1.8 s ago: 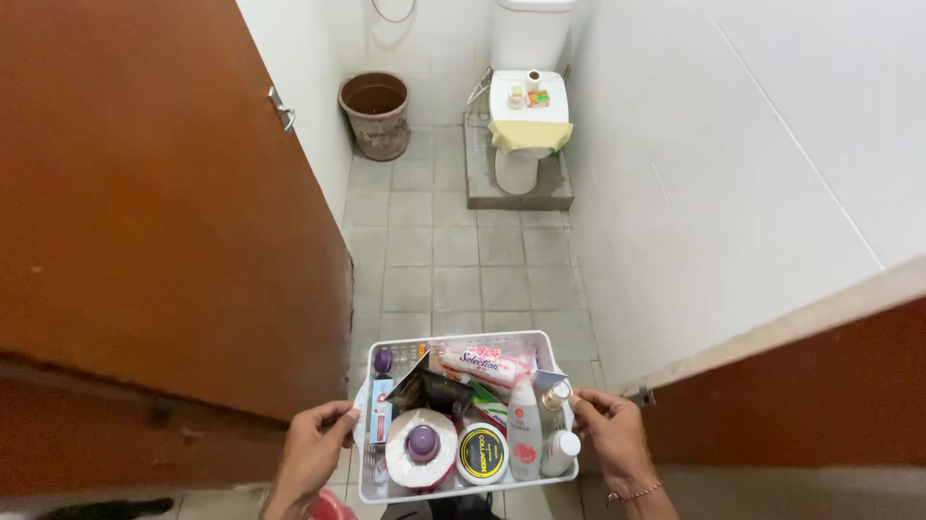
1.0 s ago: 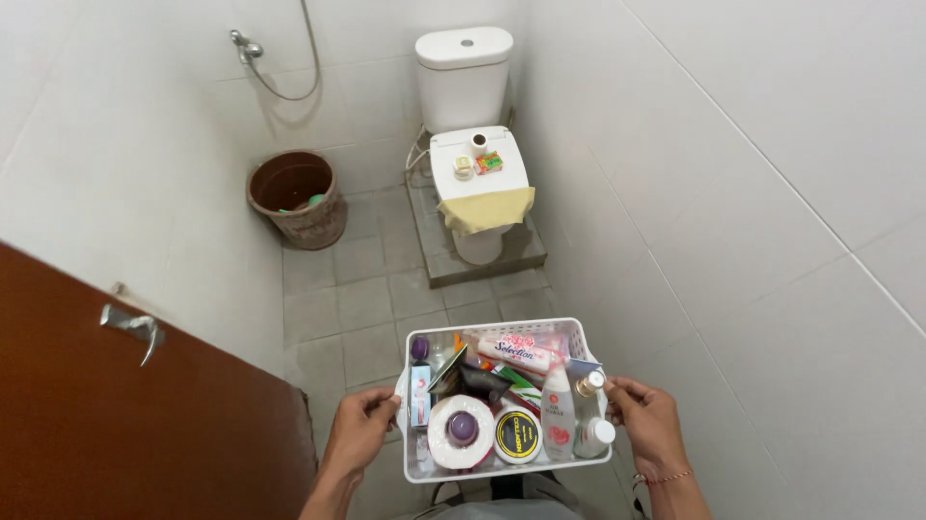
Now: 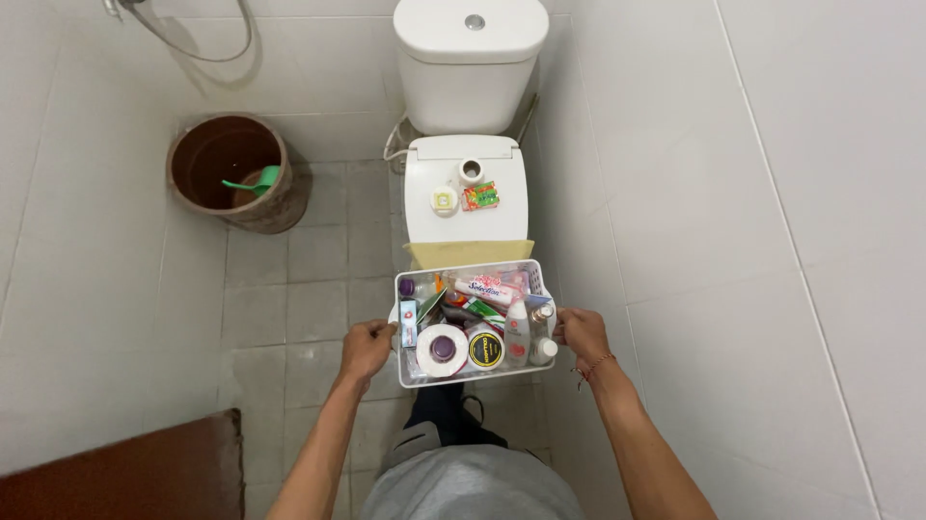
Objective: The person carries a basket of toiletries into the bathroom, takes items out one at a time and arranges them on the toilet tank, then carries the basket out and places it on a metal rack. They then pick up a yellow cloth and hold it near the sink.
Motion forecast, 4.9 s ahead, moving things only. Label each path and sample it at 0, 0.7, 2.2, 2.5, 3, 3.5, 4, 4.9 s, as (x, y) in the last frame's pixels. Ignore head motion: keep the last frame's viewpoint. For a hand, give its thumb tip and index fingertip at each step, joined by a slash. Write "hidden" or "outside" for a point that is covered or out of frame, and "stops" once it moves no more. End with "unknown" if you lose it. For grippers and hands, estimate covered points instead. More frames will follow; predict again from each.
white plastic toiletry basket: (475, 324) (474, 277) (469, 232) stops
pink bottle with purple cap: (443, 348) (447, 268) (435, 230) (435, 222) (469, 202) (448, 74) outside outside
toilet roll in pink wrapper: (441, 351) (448, 280) (439, 221) stops
white collagen jar with black label: (485, 350) (481, 290) (474, 244) stops
black Natur tube: (454, 313) (470, 268) (461, 226) stops
green tube: (431, 305) (441, 262) (437, 221) stops
pink and white Selection cotton pack: (488, 289) (479, 250) (476, 220) stops
orange razor: (438, 283) (449, 253) (448, 230) stops
green and white toothpaste tube: (483, 311) hidden (473, 247) hidden hidden hidden hidden hidden
left hand: (393, 325)/(394, 327) (418, 281)/(417, 283) (452, 300)/(435, 274) (457, 300)/(433, 272) (458, 299)/(433, 271) (470, 200)/(456, 159) (483, 65)/(467, 49) (470, 29)/outside
right hand: (559, 311)/(548, 316) (539, 270)/(532, 280) (448, 286)/(452, 270) (452, 288)/(460, 269) (499, 263)/(508, 246) (501, 165)/(481, 141) (476, 55)/(480, 14) (479, 2)/outside

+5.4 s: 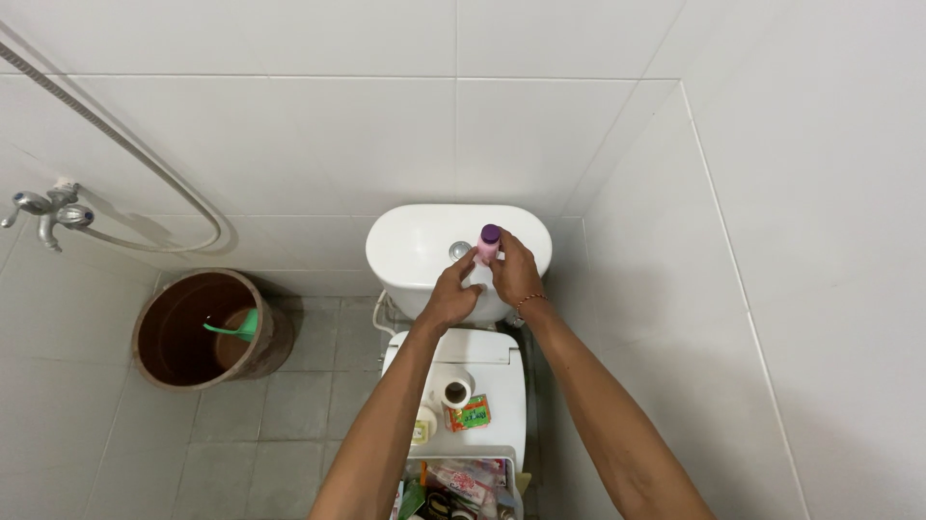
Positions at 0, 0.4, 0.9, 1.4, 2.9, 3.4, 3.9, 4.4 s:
pink bottle with purple cap: (489, 246) (517, 184) stops
toilet roll in pink wrapper: outside outside outside (425, 496) outside outside (563, 269) (579, 147)
left hand: (480, 287)/(476, 244) (456, 330)/(453, 292) outside outside/(416, 495) outside outside/(492, 378) (543, 301)/(537, 227) (543, 165)/(557, 135)
right hand: (491, 260)/(491, 231) (508, 312)/(524, 282) outside/(489, 513) outside/(443, 496) outside outside/(626, 393) (556, 300)/(597, 231) (575, 179)/(604, 126)

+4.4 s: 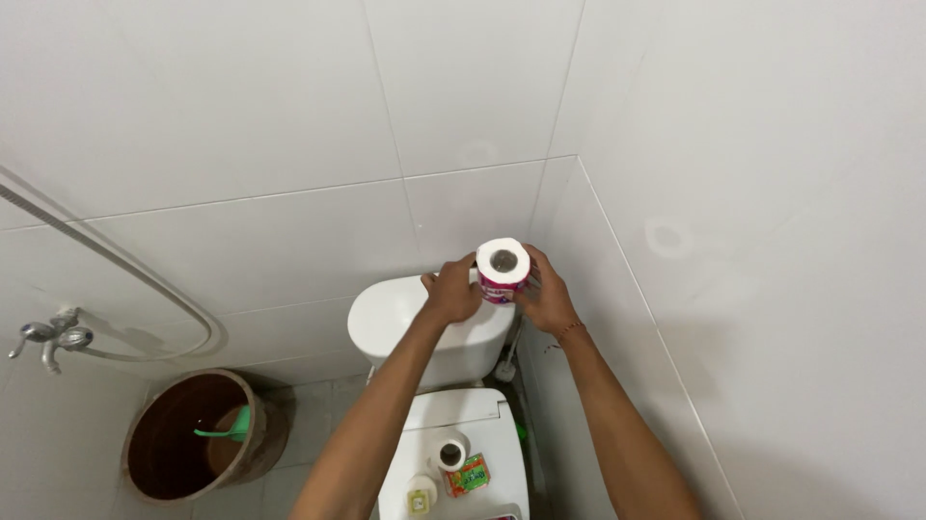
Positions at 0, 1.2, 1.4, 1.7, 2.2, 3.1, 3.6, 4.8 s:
toilet roll in pink wrapper: (502, 270) (473, 284) stops
white collagen jar with black label: outside outside outside outside outside outside outside (347, 342)
left hand: (477, 289)/(485, 257) (424, 280)/(416, 264) (424, 375)/(414, 346) outside outside outside outside (330, 373)/(309, 328)
right hand: (509, 295)/(521, 245) (513, 304)/(517, 255) (512, 362)/(515, 319) outside/(514, 519) outside outside outside (387, 349)/(384, 301)

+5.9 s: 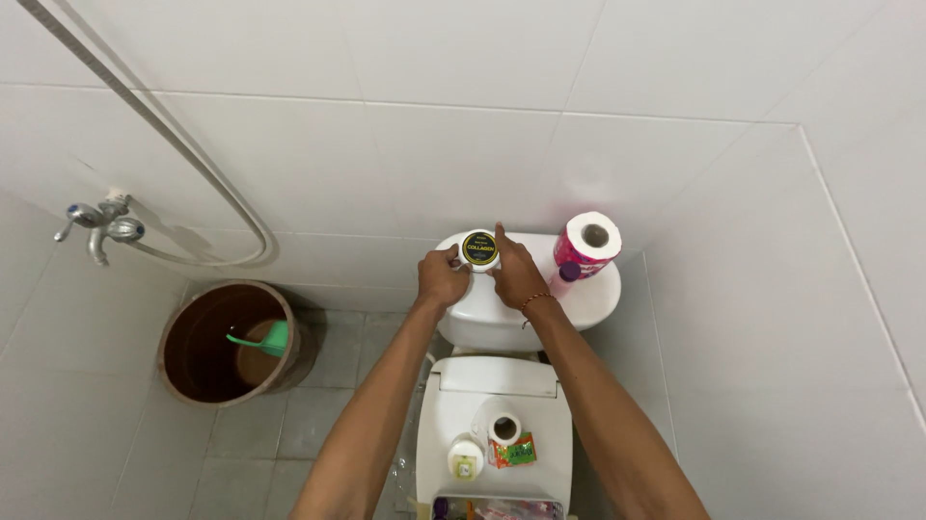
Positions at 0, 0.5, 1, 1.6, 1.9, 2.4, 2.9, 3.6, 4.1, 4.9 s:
black Natur tube: outside outside outside outside outside outside outside outside (517, 447) (497, 185)
left hand: (469, 266)/(456, 245) (472, 271)/(464, 245) (421, 474)/(418, 441) outside outside outside outside outside (497, 463)/(498, 438) (482, 203)/(485, 183)
right hand: (488, 276)/(498, 226) (507, 270)/(503, 222) (522, 457)/(532, 421) outside outside outside outside outside (501, 464)/(503, 440) (493, 207)/(502, 192)

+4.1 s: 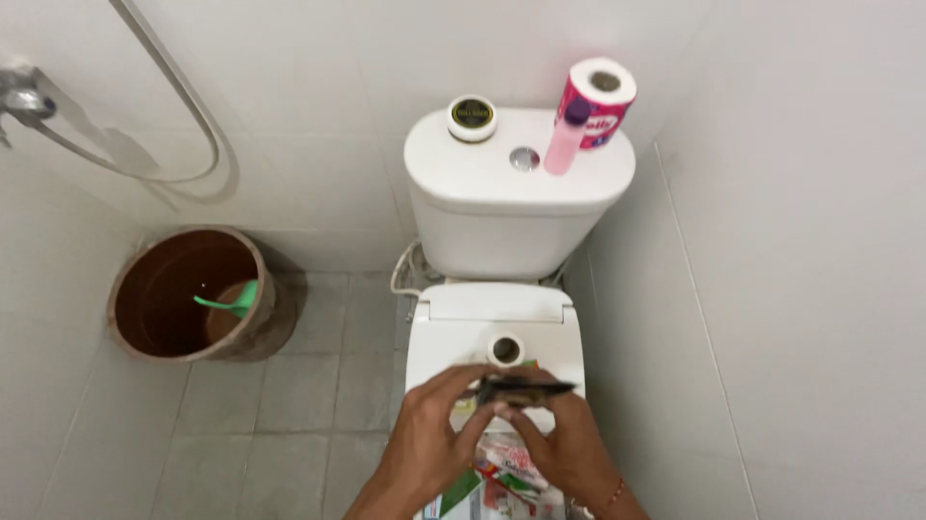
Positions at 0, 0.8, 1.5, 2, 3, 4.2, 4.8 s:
black Natur tube: (521, 390) (472, 58) (473, 70) (464, 66) hidden hidden hidden
green tube: (460, 491) (460, 491) (460, 491) (460, 491) (460, 491) (458, 513) outside
red and orange toothbrush pack: (495, 492) (495, 492) (495, 492) (495, 492) (495, 492) (487, 488) outside
orange razor: (469, 475) (469, 475) (469, 475) (469, 475) (469, 475) (469, 475) outside
green and white toothpaste tube: (519, 503) (519, 503) (519, 503) (519, 503) (519, 503) (496, 513) outside
left hand: (496, 403)/(495, 370) (458, 85)/(460, 62) (459, 96)/(459, 75) (438, 151)/(408, 104) outside outside outside/(431, 500)
right hand: (501, 412)/(501, 382) (473, 95)/(482, 77) (473, 108)/(485, 88) (475, 167)/(498, 115) outside/(514, 499) outside/(502, 482) outside/(497, 513)

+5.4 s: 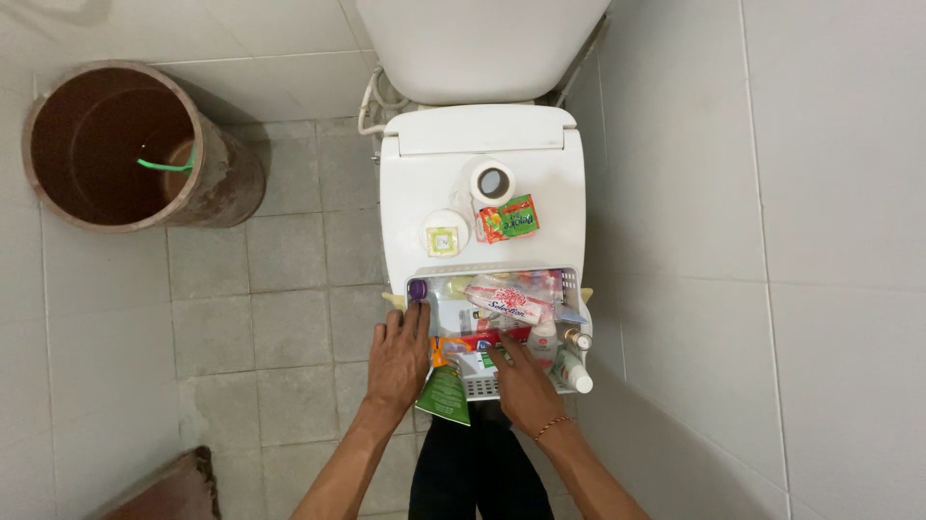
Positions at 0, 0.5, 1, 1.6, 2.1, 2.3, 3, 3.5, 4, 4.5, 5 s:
yellow Rejoice sachet: hidden hidden (505, 275) (506, 275) (505, 285) (506, 292) (507, 300) (507, 307) (508, 296) (500, 259) outside
pink and white Selection cotton pack: (508, 302) (508, 294) (497, 320) (504, 343) (504, 343) (504, 343) (504, 343) (504, 343) (504, 343) hidden hidden
left hand: (420, 342)/(422, 303) (420, 347)/(426, 306) (479, 323)/(490, 292) (484, 304)/(490, 291) (488, 308)/(485, 285) (492, 307)/(499, 278) (503, 316)/(486, 321) (486, 311)/(493, 306) (484, 297)/(490, 299) (462, 263)/(465, 258) outside
right hand: (502, 378)/(490, 346) (515, 323)/(530, 282) (493, 365)/(482, 323) (530, 291)/(532, 280) (523, 289)/(526, 286) (513, 302)/(516, 300) (528, 297)/(527, 279) (518, 315)/(508, 304) (530, 306)/(526, 300) (539, 272)/(527, 270) (649, 10)/(635, 25)

